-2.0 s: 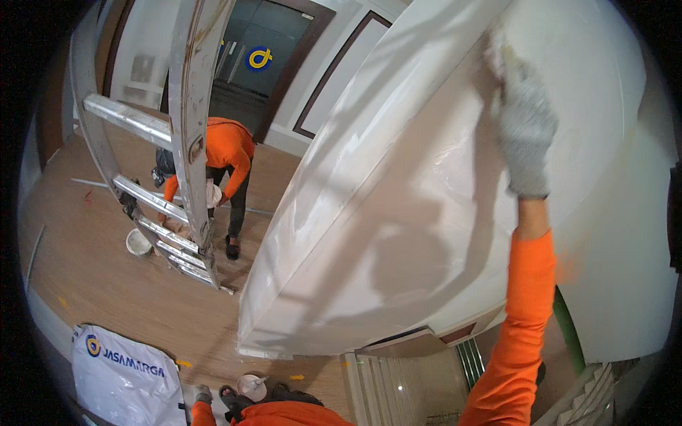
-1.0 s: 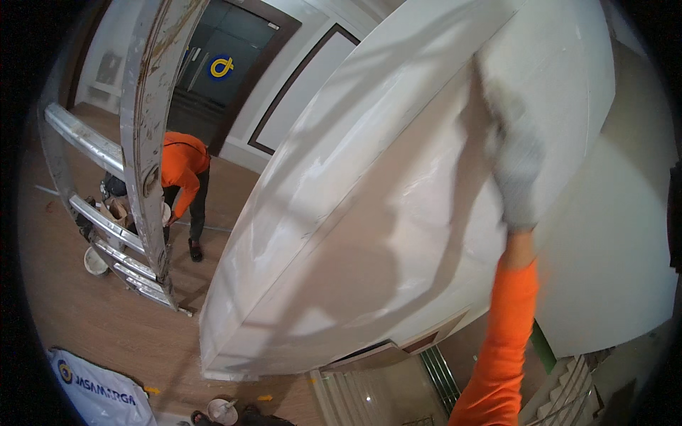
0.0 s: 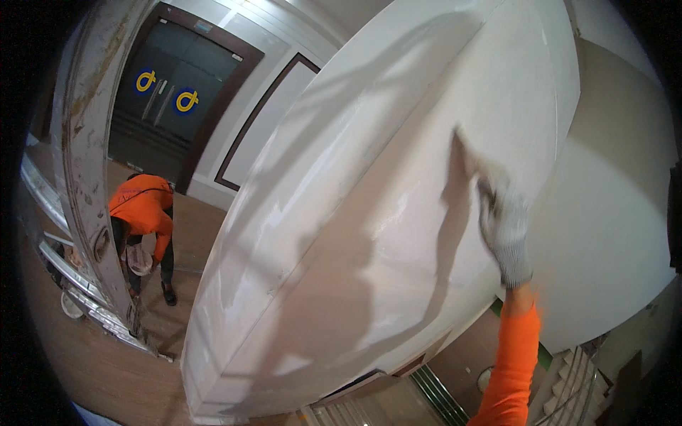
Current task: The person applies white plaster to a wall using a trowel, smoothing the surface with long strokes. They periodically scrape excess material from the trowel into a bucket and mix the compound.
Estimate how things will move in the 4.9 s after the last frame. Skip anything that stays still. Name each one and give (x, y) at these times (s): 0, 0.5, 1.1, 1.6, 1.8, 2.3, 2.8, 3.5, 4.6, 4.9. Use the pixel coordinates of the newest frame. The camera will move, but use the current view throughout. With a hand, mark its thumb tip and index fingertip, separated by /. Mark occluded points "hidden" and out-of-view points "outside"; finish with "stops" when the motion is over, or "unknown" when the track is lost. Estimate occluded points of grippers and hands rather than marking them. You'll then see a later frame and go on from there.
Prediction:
red plaster-covered scraper blade: (476, 167) (529, 8) (346, 283) outside outside outside outside hidden hidden hidden
right hand: (492, 175)/(490, 154) (536, 21)/(539, 17) (355, 318)/(356, 283) outside outside outside unknown

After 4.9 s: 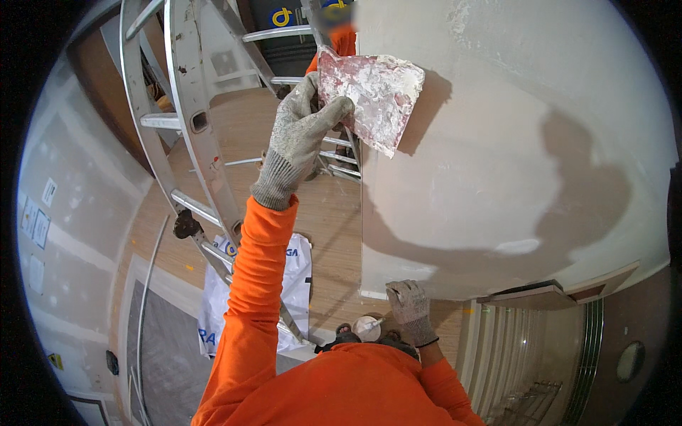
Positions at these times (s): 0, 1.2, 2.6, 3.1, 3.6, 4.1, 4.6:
red plaster-covered scraper blade: (370, 98) (336, 190) (354, 218) (403, 253) (438, 79) (409, 136) (451, 127)
left hand: (345, 98)/(345, 80) (309, 195)/(298, 190) (331, 241)/(320, 231) (395, 308)/(398, 291) (319, 309)/(320, 294) (290, 333)/(292, 327) (285, 327)/(287, 321)
right hand: (391, 291)/(392, 287) (382, 281)/(382, 276) (366, 292)/(376, 265) (405, 283)/(402, 267) (450, 120)/(441, 61) (416, 175)/(401, 129) (440, 170)/(436, 123)

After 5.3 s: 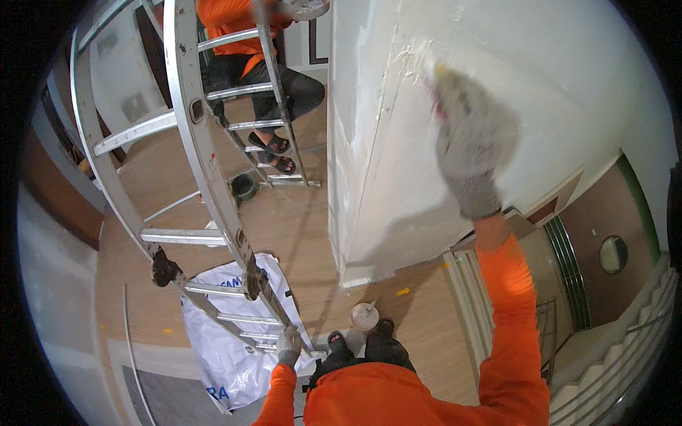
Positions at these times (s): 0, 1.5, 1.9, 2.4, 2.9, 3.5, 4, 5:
red plaster-covered scraper blade: (445, 85) (462, 118) (474, 84) (391, 67) (443, 43) (402, 142) (408, 141) (462, 58)
left hand: (297, 334)/(295, 329) (291, 350)/(290, 346) (288, 362)/(289, 360) (286, 366)/(287, 365) (282, 350)/(282, 350) (291, 363)/(292, 364) (296, 362)/(296, 363) (294, 354)/(296, 353)
right hand: (436, 117)/(436, 80) (452, 150)/(461, 124) (448, 89)/(480, 71) (361, 80)/(414, 58) (430, 79)/(437, 48) (412, 159)/(397, 129) (414, 165)/(399, 134) (472, 85)/(460, 45)

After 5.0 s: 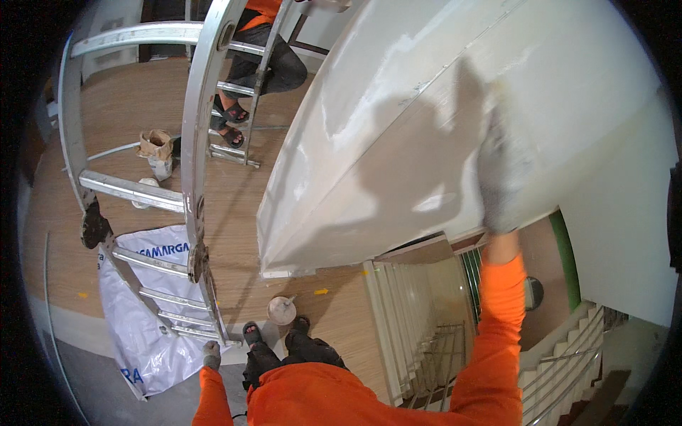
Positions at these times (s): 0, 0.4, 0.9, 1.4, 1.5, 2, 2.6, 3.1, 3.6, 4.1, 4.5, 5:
red plaster-covered scraper blade: (496, 106) (417, 124) (590, 13) (391, 168) (423, 118) (413, 129) (573, 20) (422, 125) (410, 145) (499, 63) (383, 178) (508, 157)
left hand: (218, 343)/(219, 342) (223, 349)/(224, 350) (220, 338)/(221, 339) (226, 345)/(228, 345) (221, 339)/(223, 339) (221, 343)/(222, 343) (223, 341)/(223, 340) (220, 328)/(221, 329) (219, 354)/(219, 358) (214, 331)/(215, 332) (221, 345)/(222, 347) (215, 345)/(216, 348)
right hand: (492, 130)/(501, 98) (415, 157)/(416, 124) (586, 30)/(588, 14) (406, 188)/(399, 156) (432, 172)/(432, 130) (433, 159)/(429, 124) (576, 39)/(575, 16) (441, 168)/(436, 140) (405, 175)/(409, 140) (494, 99)/(512, 70) (391, 202)/(391, 174) (505, 161)/(509, 160)

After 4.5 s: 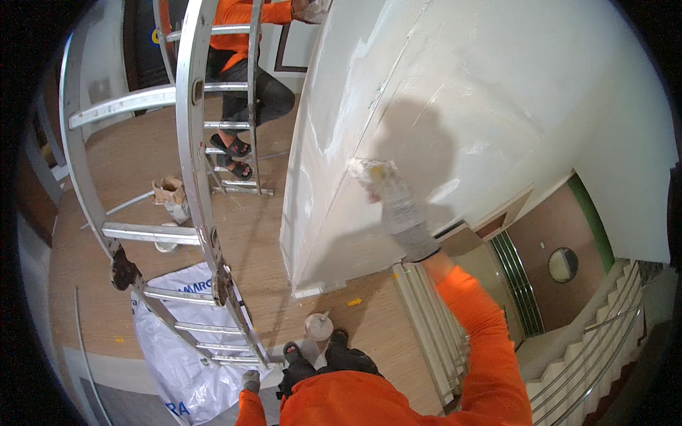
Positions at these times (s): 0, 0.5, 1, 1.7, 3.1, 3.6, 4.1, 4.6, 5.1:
red plaster-covered scraper blade: (372, 177) (494, 128) (371, 65) (375, 162) (448, 70) (485, 130) (364, 92) (447, 34) (465, 89)
left hand: (259, 367)/(260, 369) (253, 368)/(254, 370) (236, 354)/(238, 353) (253, 383)/(255, 386) (249, 366)/(252, 367) (245, 371)/(247, 370) (247, 357)/(249, 358) (256, 380)/(257, 382) (253, 363)/(256, 367)
right hand: (386, 198)/(378, 172) (491, 132)/(497, 130) (354, 101)/(384, 66) (376, 186)/(373, 157) (446, 101)/(455, 80) (476, 149)/(490, 135) (352, 113)/(375, 76) (448, 61)/(443, 33) (461, 106)/(462, 74)

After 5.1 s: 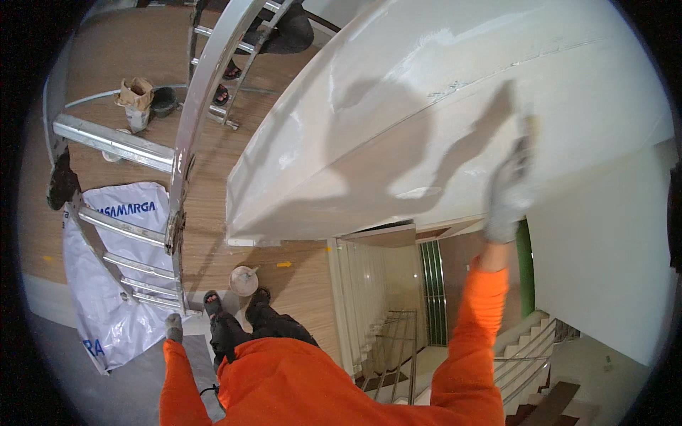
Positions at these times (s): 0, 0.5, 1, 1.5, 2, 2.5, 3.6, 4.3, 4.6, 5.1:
red plaster-covered scraper blade: (527, 133) (383, 162) (544, 108) (489, 160) (394, 185) (510, 180) (416, 141) (480, 115) (426, 183) (426, 159)
left hand: (178, 312)/(180, 317) (187, 323)/(186, 323) (176, 316)/(178, 318) (178, 327)/(180, 331) (182, 324)/(182, 327) (178, 324)/(180, 328) (186, 338)/(186, 337) (178, 310)/(181, 313) (184, 347)/(185, 347) (180, 310)/(182, 310)
right hand: (516, 145)/(531, 120) (375, 186)/(383, 161) (533, 125)/(544, 106) (485, 175)/(497, 157) (397, 202)/(407, 187) (513, 179)/(512, 178) (404, 167)/(416, 143) (461, 138)/(472, 115) (421, 193)/(433, 174) (414, 179)/(428, 166)

